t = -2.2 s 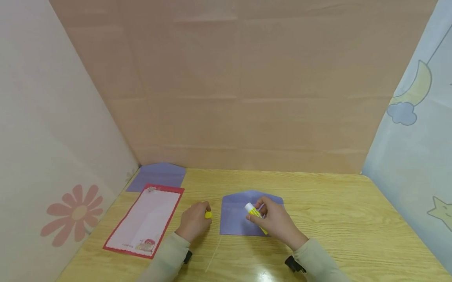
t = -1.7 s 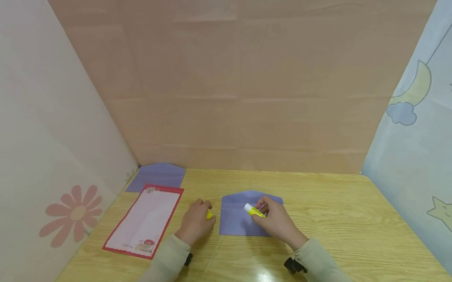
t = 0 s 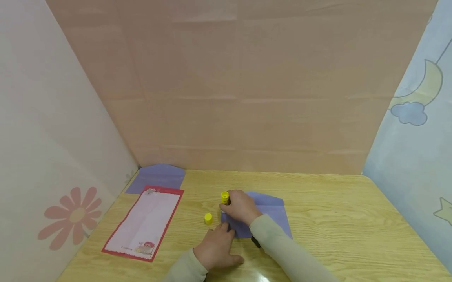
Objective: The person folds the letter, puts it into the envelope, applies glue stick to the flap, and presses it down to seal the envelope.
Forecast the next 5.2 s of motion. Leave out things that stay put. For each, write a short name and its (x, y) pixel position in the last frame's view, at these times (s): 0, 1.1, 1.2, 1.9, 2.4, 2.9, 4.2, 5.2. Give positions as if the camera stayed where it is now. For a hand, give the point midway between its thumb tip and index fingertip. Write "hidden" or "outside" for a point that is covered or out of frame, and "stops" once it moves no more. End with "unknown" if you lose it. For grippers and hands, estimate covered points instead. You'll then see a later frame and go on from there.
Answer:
yellow glue stick: (225, 200) (247, 205) (250, 204) (272, 204) (288, 203) (294, 195) (284, 199) (278, 202)
left hand: (242, 251) (245, 250) (245, 250) (243, 249) (242, 250) (241, 249) (214, 219) (214, 220)
right hand: (226, 208) (249, 214) (251, 213) (275, 213) (292, 212) (295, 199) (286, 199) (280, 206)

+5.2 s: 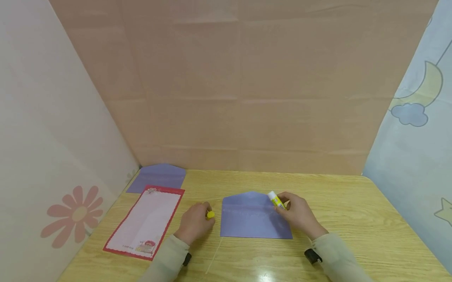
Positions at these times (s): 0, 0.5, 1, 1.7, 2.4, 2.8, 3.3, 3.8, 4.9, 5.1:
yellow glue stick: (278, 202) (266, 208) (253, 216) (253, 220) (257, 222) (256, 223) (254, 222) (253, 224) (302, 200) (305, 200)
yellow glue stick cap: (210, 215) (223, 211) (234, 210) (237, 211) (240, 214) (243, 216) (242, 215) (243, 216) (304, 190) (306, 190)
left hand: (214, 219) (226, 215) (237, 214) (240, 214) (243, 217) (246, 218) (245, 219) (245, 220) (235, 219) (235, 219)
right hand: (280, 205) (269, 211) (255, 221) (252, 225) (255, 227) (253, 227) (251, 228) (253, 225) (307, 200) (310, 201)

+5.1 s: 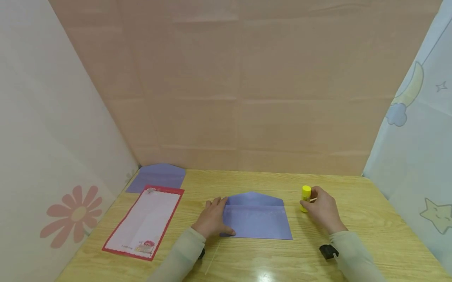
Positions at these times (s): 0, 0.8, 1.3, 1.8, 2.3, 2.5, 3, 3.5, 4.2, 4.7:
left hand: (234, 219) (235, 217) (236, 220) (235, 227) (239, 228) (243, 229) (247, 231) (257, 232) (239, 230) (249, 231)
right hand: (310, 201) (310, 202) (312, 204) (305, 222) (276, 225) (267, 227) (266, 227) (256, 229) (269, 228) (264, 228)

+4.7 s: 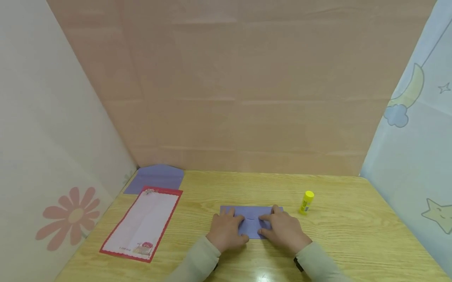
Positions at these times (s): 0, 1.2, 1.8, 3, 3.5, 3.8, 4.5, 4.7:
purple envelope: (252, 222) (253, 222) (251, 222) (253, 195) (252, 191) stops
left hand: (248, 232) (230, 228) (229, 229) (236, 240) (235, 233) (228, 224) (181, 211) (167, 210)
right hand: (263, 229) (279, 228) (273, 225) (254, 209) (252, 203) (253, 203) (266, 215) (271, 220)

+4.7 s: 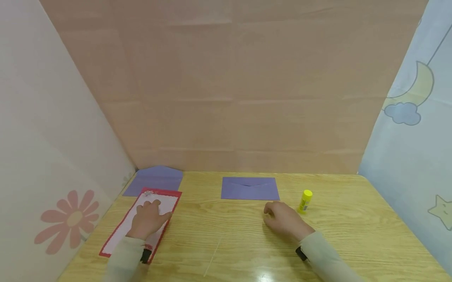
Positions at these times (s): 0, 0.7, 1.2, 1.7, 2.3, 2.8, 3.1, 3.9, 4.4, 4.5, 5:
red-bordered letter paper: (143, 224) (143, 224) (144, 224) (161, 225) (195, 223) (225, 212) (236, 209) (245, 221) (246, 226) stops
left hand: (167, 212) (139, 221) (139, 222) (143, 219) (177, 214) (205, 207) (214, 205) (218, 207) (221, 207) (222, 206) (236, 212)
right hand: (270, 219) (275, 225) (274, 226) (273, 227) (273, 224) (263, 215) (262, 213) (268, 204) (268, 206) (266, 207) (264, 208)

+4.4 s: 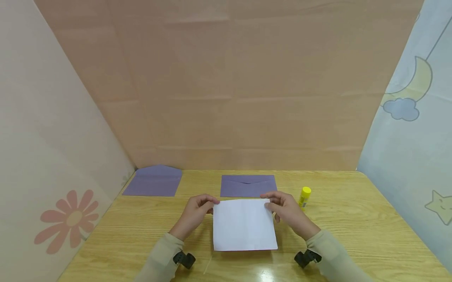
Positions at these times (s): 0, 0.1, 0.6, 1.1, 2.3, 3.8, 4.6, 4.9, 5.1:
red-bordered letter paper: (244, 224) (243, 225) (245, 224) (241, 225) (252, 228) (253, 225) (249, 234) (247, 235) (246, 239)
left hand: (220, 205) (221, 205) (235, 210) (242, 220) (241, 229) (237, 226) (235, 225) (237, 228) (237, 229)
right hand: (267, 204) (265, 205) (262, 206) (254, 210) (260, 206) (263, 205) (261, 213) (258, 217) (258, 221)

